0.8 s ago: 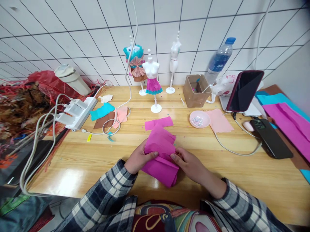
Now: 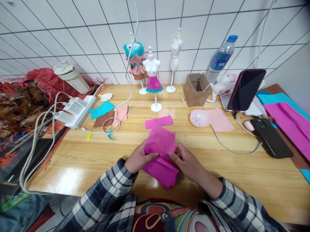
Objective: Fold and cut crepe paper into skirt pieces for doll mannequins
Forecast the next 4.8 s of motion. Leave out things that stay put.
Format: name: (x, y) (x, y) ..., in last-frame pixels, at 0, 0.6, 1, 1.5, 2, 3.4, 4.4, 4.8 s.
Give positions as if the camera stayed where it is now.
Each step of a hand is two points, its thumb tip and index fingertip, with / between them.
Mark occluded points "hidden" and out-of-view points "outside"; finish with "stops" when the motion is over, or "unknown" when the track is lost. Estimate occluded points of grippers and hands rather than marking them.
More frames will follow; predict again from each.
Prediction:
large folded magenta crepe paper sheet: (161, 162) (161, 163) (161, 163) (161, 165) (160, 165) (160, 165) (160, 167) (160, 169)
right hand: (168, 153)/(171, 153) (168, 154)/(172, 156) (168, 154)/(173, 158) (167, 154)/(173, 156) (164, 153)/(172, 153) (171, 145)/(173, 150) (165, 147)/(168, 152) (163, 148)/(165, 152)

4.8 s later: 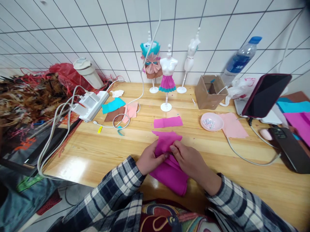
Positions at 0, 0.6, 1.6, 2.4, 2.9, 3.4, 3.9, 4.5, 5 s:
large folded magenta crepe paper sheet: (169, 168) (169, 172) (169, 175) (168, 175) (157, 181) (133, 119) (130, 120) stops
magenta crepe paper rectangle: hidden hidden hidden hidden (179, 147) (179, 150) (179, 156) (223, 113) (219, 117)
mannequin with magenta and blue skirt: (168, 84) (168, 84) (168, 84) (168, 84) (168, 84) (168, 84) (167, 82) (175, 113) (185, 119)
black thread snips: (170, 154) (166, 155) (165, 158) (162, 156) (197, 155) (225, 142) (234, 152) stops
left hand: (170, 155)/(169, 140) (168, 157)/(170, 143) (170, 162)/(172, 149) (169, 162)/(174, 152) (152, 181)/(159, 169) (128, 115)/(126, 110) (174, 72)/(168, 62) (188, 87)/(185, 96) (207, 121)/(204, 105)
right hand: (172, 148)/(174, 152) (169, 149)/(171, 154) (168, 150)/(170, 155) (168, 152)/(170, 158) (183, 159)/(181, 147) (205, 145)/(204, 141) (176, 144)/(177, 142) (221, 96)/(203, 100) (215, 100)/(195, 103)

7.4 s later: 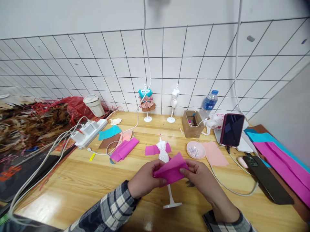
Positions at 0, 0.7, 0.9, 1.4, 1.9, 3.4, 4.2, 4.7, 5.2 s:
magenta crepe paper rectangle: (170, 169) (170, 174) (171, 174) (175, 175) (180, 165) (173, 177) (171, 170) (172, 171) (171, 178)
mannequin with magenta and blue skirt: (166, 162) (166, 162) (166, 162) (166, 162) (166, 162) (155, 178) (159, 176) (161, 175) (161, 181)
left hand: (171, 185)/(170, 172) (166, 171)/(167, 171) (162, 176)/(163, 179) (160, 180)/(166, 158) (182, 174)/(182, 181) (153, 177)/(165, 168) (169, 187)/(175, 169) (174, 185)/(173, 167) (172, 173)/(176, 171)
right hand: (178, 170)/(173, 162) (180, 172)/(175, 169) (183, 168)/(179, 168) (177, 168)/(180, 169) (174, 171)/(170, 165) (169, 186)/(169, 180) (166, 177)/(168, 159) (166, 170)/(168, 159) (166, 171)/(169, 167)

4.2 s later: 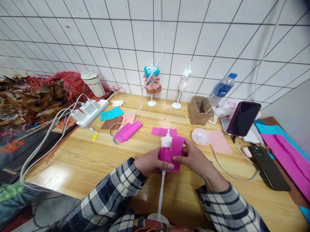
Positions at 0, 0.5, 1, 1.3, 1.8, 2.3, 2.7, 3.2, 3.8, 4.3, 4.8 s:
magenta crepe paper rectangle: (176, 153) (177, 154) (178, 160) (177, 166) (177, 163) (182, 163) (171, 158) (171, 157) (170, 150) stops
mannequin with magenta and blue skirt: (165, 158) (167, 158) (169, 163) (167, 166) (165, 161) (151, 138) (152, 143) stops
black thread snips: (210, 165) (210, 165) (210, 165) (210, 165) (210, 165) (210, 165) (210, 165) (205, 167) (192, 165) (190, 164) (198, 168)
left hand: (175, 169)/(180, 153) (180, 167)/(178, 151) (180, 156)/(182, 154) (178, 157)/(181, 159) (176, 153)/(180, 151) (172, 143)/(167, 128) (173, 153)/(169, 160) (173, 151)/(169, 158) (169, 148)/(167, 153) (167, 148)/(167, 151) (166, 147)/(166, 149)
right hand: (172, 159)/(173, 143) (172, 153)/(174, 143) (172, 154)/(174, 150) (176, 159)/(177, 155) (180, 154)/(180, 151) (187, 155)/(186, 153) (194, 159)/(188, 149) (200, 165)/(198, 164) (184, 159)/(177, 167) (182, 158)/(176, 164) (187, 155)/(177, 157)

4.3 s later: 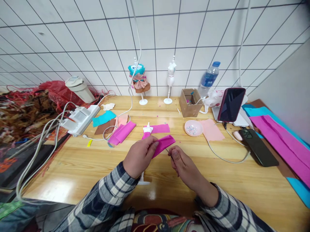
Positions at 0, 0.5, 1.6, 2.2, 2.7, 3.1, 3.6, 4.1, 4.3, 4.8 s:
magenta crepe paper rectangle: (163, 144) (162, 143) (154, 130) (159, 135) (161, 136) (161, 136) (160, 139) (161, 143) stops
black thread snips: (170, 154) (178, 157) (156, 134) (159, 154) (161, 160) (162, 159) (157, 154) (152, 156) (154, 157) (161, 159)
left hand: (158, 143)/(160, 146) (157, 143)/(159, 145) (157, 137)/(155, 142) (163, 143)/(159, 147) (164, 144)/(161, 147) (165, 144)/(162, 148) (164, 145)/(162, 150) (164, 148)/(161, 157) (164, 149)/(164, 154) (163, 146)/(161, 151)
right hand: (173, 151)/(170, 158) (178, 147)/(170, 151) (172, 137)/(166, 145) (168, 143)/(167, 151) (168, 144)/(166, 151) (167, 143)/(165, 151) (165, 144)/(164, 152) stops

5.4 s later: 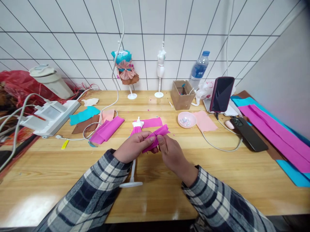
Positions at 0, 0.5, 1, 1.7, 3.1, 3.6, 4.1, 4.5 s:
magenta crepe paper rectangle: (156, 138) (154, 138) (149, 145) (148, 139) (149, 145) (132, 144) (139, 150) (141, 151)
black thread snips: (159, 144) (158, 144) (157, 147) (156, 142) (164, 136) (165, 134) (152, 124) (159, 108)
narrow magenta crepe paper strip: (151, 122) (151, 122) (151, 122) (151, 122) (151, 122) (151, 122) (140, 127) (149, 111)
small magenta crepe paper scrap: hidden hidden hidden (157, 131) (159, 137) (160, 131) (149, 125) (155, 108)
left hand: (158, 138)/(157, 147) (156, 138)/(154, 146) (154, 138)/(151, 149) (152, 138)/(154, 141) (153, 138)/(154, 136) (134, 136)/(137, 143) (138, 148)/(142, 139) (101, 139)/(94, 130)
right hand: (158, 137)/(157, 147) (158, 137)/(158, 148) (158, 138)/(158, 151) (159, 136)/(156, 149) (165, 132)/(162, 143) (160, 137)/(162, 131) (148, 126)/(149, 122) (153, 111)/(155, 113)

